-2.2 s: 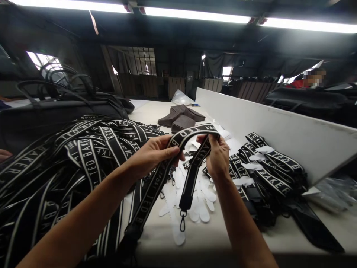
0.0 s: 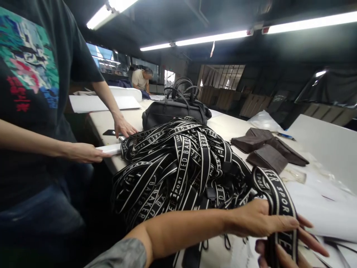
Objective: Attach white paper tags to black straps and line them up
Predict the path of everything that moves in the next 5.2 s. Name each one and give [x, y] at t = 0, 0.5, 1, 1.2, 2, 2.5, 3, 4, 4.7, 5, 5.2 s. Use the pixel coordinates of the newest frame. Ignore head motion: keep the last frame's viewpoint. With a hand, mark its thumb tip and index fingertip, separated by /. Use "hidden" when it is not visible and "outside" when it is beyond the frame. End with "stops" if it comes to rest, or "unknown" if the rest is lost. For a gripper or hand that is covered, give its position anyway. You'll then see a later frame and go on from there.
black lettered strap with clips: [281, 208] [252, 192] [263, 206] [253, 206] [247, 193] [250, 194] outside [298, 242] [301, 234] [318, 240] [323, 247]
left hand: [308, 225]/[319, 231] [270, 196]/[270, 194] [265, 187]/[264, 186] [251, 173]/[254, 177] [240, 166]/[253, 172] [247, 170]/[258, 177] outside unknown

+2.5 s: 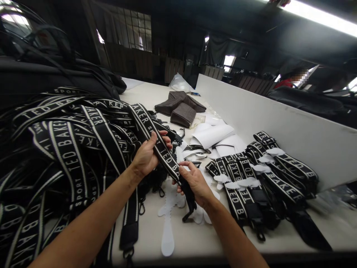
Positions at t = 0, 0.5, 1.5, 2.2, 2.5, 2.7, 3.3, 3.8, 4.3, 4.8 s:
black lettered strap with clips: [163, 151] [186, 192] [190, 165] [188, 160] [195, 158] [196, 160] [190, 154] [191, 152] [165, 133] [166, 137]
left hand: [156, 132]/[166, 134] [203, 156]/[206, 153] unknown
right hand: [180, 167]/[178, 166] [187, 149]/[186, 158] [208, 138]/[207, 142] [202, 143]/[199, 135] [200, 139]/[204, 134] [204, 139]/[208, 132] [205, 138]/[197, 131] [197, 137]/[191, 138] [177, 174]/[179, 169] [194, 149]/[198, 154]

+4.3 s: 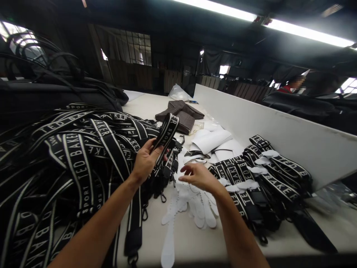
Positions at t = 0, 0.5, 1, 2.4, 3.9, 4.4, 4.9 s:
black lettered strap with clips: [165, 139] [166, 143] [176, 156] [177, 155] [178, 162] [177, 167] [179, 172]
white paper tag: hidden [179, 160] [186, 154] [167, 144] [176, 164] [176, 161] [180, 163]
left hand: [166, 147]/[165, 144] [165, 148]/[165, 147] [178, 157]/[178, 151] [177, 158]/[175, 151] [171, 161]/[175, 158] [174, 164]/[178, 166] [178, 168]/[179, 172]
right hand: [178, 177]/[180, 173] [192, 153]/[196, 158] [191, 153]/[197, 158] [182, 166]/[179, 166] [177, 163]/[175, 165] [177, 163]/[177, 166] [180, 163]/[182, 168]

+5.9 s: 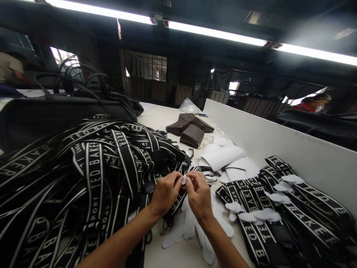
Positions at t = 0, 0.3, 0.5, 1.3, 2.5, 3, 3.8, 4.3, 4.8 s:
black lettered strap with clips: [180, 194] [183, 193] [179, 194] [189, 184] hidden [295, 198] [296, 206] stops
white paper tag: [184, 179] [185, 181] [182, 182] [187, 177] hidden [287, 186] [280, 188] stops
black lettered strap with clips: hidden hidden hidden hidden hidden hidden hidden [147, 138] [137, 107]
right hand: [188, 178]/[186, 180] [188, 176]/[188, 186] [186, 178]/[188, 188] [194, 176]/[192, 184] unknown

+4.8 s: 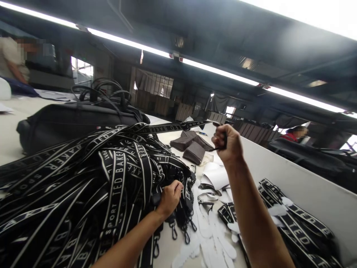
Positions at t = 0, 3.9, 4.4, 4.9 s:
black lettered strap with clips: [167, 127] hidden hidden [263, 127]

